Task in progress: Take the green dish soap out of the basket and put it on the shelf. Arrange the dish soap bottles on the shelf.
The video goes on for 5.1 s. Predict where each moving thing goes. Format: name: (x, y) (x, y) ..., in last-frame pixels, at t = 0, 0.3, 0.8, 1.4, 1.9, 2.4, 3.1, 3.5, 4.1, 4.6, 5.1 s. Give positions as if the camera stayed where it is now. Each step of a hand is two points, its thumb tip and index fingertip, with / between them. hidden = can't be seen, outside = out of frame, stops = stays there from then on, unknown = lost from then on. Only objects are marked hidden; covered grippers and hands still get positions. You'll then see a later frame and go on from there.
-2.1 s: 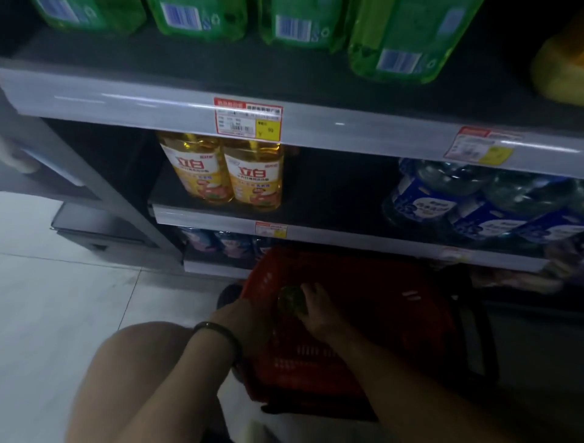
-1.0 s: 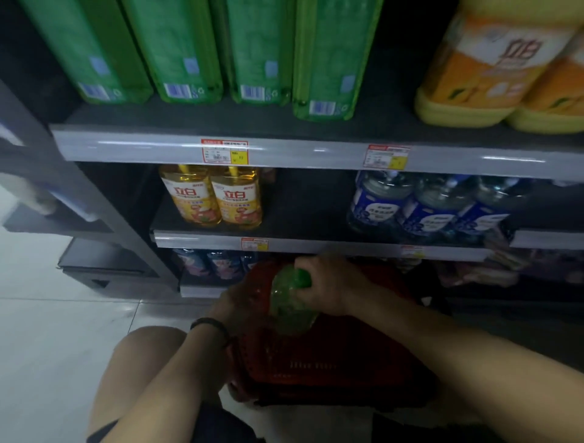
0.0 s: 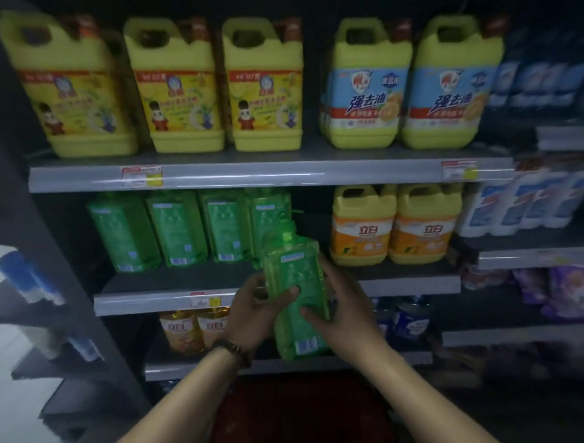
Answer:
green dish soap bottle: (297, 294) (309, 256) (306, 234) stops
yellow jug with blue label: (367, 87) (367, 87) (367, 87) (367, 87) (367, 87) (357, 109) (361, 111) (364, 111) (358, 102) (363, 97) (365, 89)
yellow jug with blue label: (450, 87) (450, 87) (450, 87) (450, 87) (450, 87) (450, 87) (450, 87) (450, 87) (450, 87) (450, 87) (442, 98)
left hand: (296, 290)/(285, 278) (317, 248)/(298, 246) (316, 238)/(297, 228) (302, 251)/(301, 235) (313, 212)/(320, 215) (362, 103)/(349, 74) (336, 98)/(347, 106) (358, 111)/(342, 96) (349, 134)/(344, 101) (360, 135)/(355, 110) (390, 127)/(369, 67)
right hand: (299, 307)/(313, 251) (301, 281)/(335, 229) (299, 265)/(333, 215) (302, 253)/(329, 219) (350, 206)/(346, 206) (378, 116)/(398, 100) (346, 125)/(395, 86) (370, 117)/(403, 92) (380, 122)/(399, 98) (383, 124)/(394, 105) (448, 108)/(487, 92)

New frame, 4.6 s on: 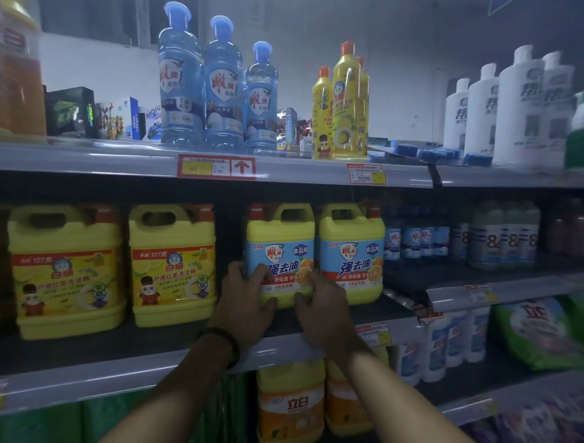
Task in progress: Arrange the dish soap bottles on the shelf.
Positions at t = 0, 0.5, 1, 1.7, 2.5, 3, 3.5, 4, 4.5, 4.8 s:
yellow jug with cartoon label: (172, 266) (172, 266) (172, 266) (172, 266) (172, 266) (172, 266) (169, 265) (165, 271) (163, 275) (178, 270)
left hand: (276, 302)/(269, 278) (305, 291)/(277, 244) (306, 290)/(273, 243) (295, 293)/(270, 246) (294, 293)/(272, 246) (264, 297)/(259, 273) (142, 322)/(141, 287) (153, 328)/(141, 276) (167, 306)/(152, 275) (165, 295)/(151, 268)
right hand: (297, 291)/(306, 270) (353, 273)/(382, 256) (350, 280)/(364, 264) (335, 289)/(362, 273) (333, 277)/(368, 256) (317, 277)/(334, 268) (190, 280)/(222, 257) (197, 274)/(193, 279) (189, 301)/(177, 283) (187, 318)/(176, 274)

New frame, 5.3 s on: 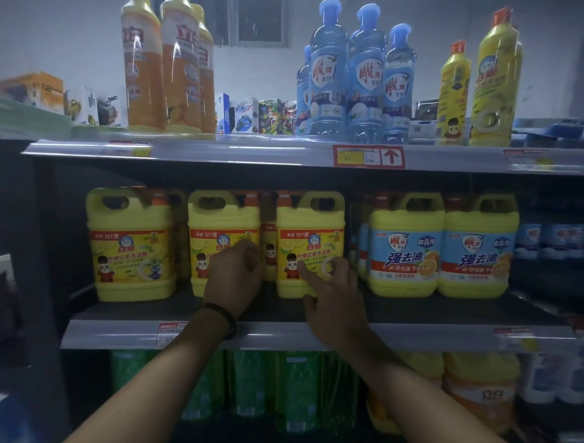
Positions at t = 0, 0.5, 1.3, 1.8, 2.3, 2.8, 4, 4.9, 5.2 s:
yellow jug with cartoon label: (224, 243) (227, 244) (227, 245) (230, 254) (230, 247) (230, 244) (226, 242) stops
yellow jug with cartoon label: (131, 245) (131, 245) (131, 245) (131, 245) (131, 245) (131, 245) (146, 244) (151, 246) (151, 242)
left hand: (261, 265)/(257, 254) (222, 269)/(194, 240) (205, 251)/(198, 247) (203, 269)/(207, 267) (215, 275)/(205, 247) (220, 275)/(204, 238) (156, 259)/(106, 238) (173, 267)/(128, 238) (188, 261)/(134, 240)
right hand: (306, 298)/(301, 261) (283, 291)/(290, 263) (209, 300)/(243, 242) (203, 290)/(236, 244) (239, 281)/(262, 234) (232, 284)/(265, 240) (190, 290)/(207, 260) (198, 288)/(223, 254) (202, 283)/(235, 238)

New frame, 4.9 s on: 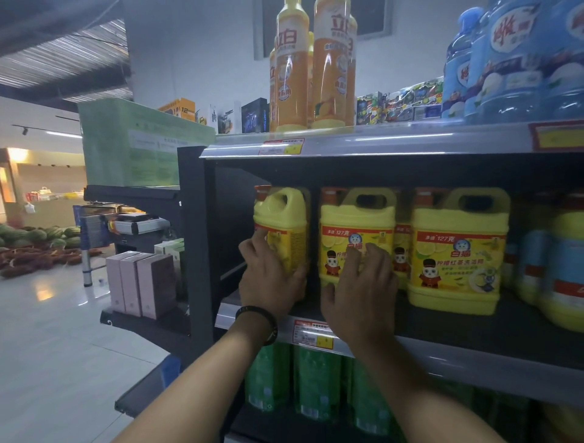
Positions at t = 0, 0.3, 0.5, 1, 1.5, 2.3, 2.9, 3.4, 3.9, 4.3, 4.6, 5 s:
yellow jug with cartoon label: (457, 251) (457, 251) (457, 251) (457, 251) (456, 249) (419, 249) (417, 243) stops
yellow jug with cartoon label: (357, 242) (357, 242) (357, 242) (344, 241) (344, 243) (343, 242) (343, 242) (343, 242) hidden hidden hidden hidden
left hand: (306, 264)/(268, 234) (315, 259)/(268, 235) (306, 249)/(269, 241) (298, 254)/(281, 237) (350, 256)/(300, 229) (359, 261)/(310, 233) (355, 274)/(343, 253) outside outside outside outside outside
right hand: (329, 288)/(355, 255) (333, 283)/(368, 239) (332, 280)/(368, 236) (320, 286)/(357, 233) (416, 276)/(445, 245) (417, 272)/(459, 255) (483, 310)/(496, 287) outside outside outside outside outside

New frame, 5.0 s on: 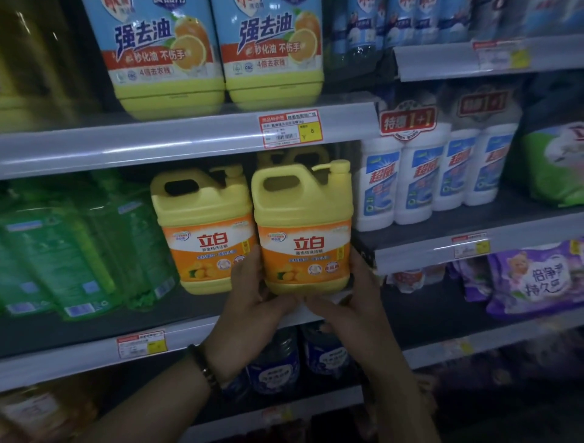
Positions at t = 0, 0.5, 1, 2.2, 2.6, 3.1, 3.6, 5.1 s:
yellow jug with orange label: (303, 230) (287, 222) (239, 254) (302, 229) (310, 226) (307, 224) (304, 213) (306, 213)
left hand: (302, 291)/(283, 232) (322, 274)/(265, 213) (292, 279)/(253, 239) (295, 258)/(277, 226) (300, 248)/(287, 214) (292, 266)/(282, 218) (305, 256)/(299, 225) (170, 274)/(184, 260)
right hand: (307, 295)/(338, 238) (325, 295)/(347, 249) (300, 324)/(321, 267) (274, 310)/(353, 235) (284, 276)/(354, 231) (300, 276)/(337, 242) (301, 280)/(310, 248) (177, 285)/(226, 239)

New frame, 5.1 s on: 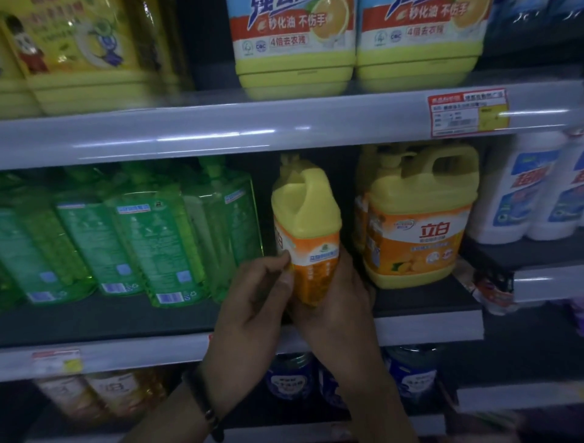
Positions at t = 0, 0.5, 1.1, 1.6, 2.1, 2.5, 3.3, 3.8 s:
yellow jug with orange label: (308, 236) (314, 231) (320, 227) (316, 225) (325, 240) stops
green dish soap bottle: (41, 245) (41, 245) (41, 245) (41, 245) (41, 245) (41, 245) (111, 240) (114, 237)
left hand: (285, 276)/(293, 261) (315, 257)/(289, 220) (321, 263)/(289, 225) (310, 276)/(285, 224) (297, 281)/(271, 235) (129, 355)/(146, 325) outside outside
right hand: (280, 286)/(327, 239) (326, 289)/(372, 246) (348, 292)/(385, 254) (328, 301)/(371, 256) (329, 308)/(351, 275) (170, 352)/(202, 295) outside outside

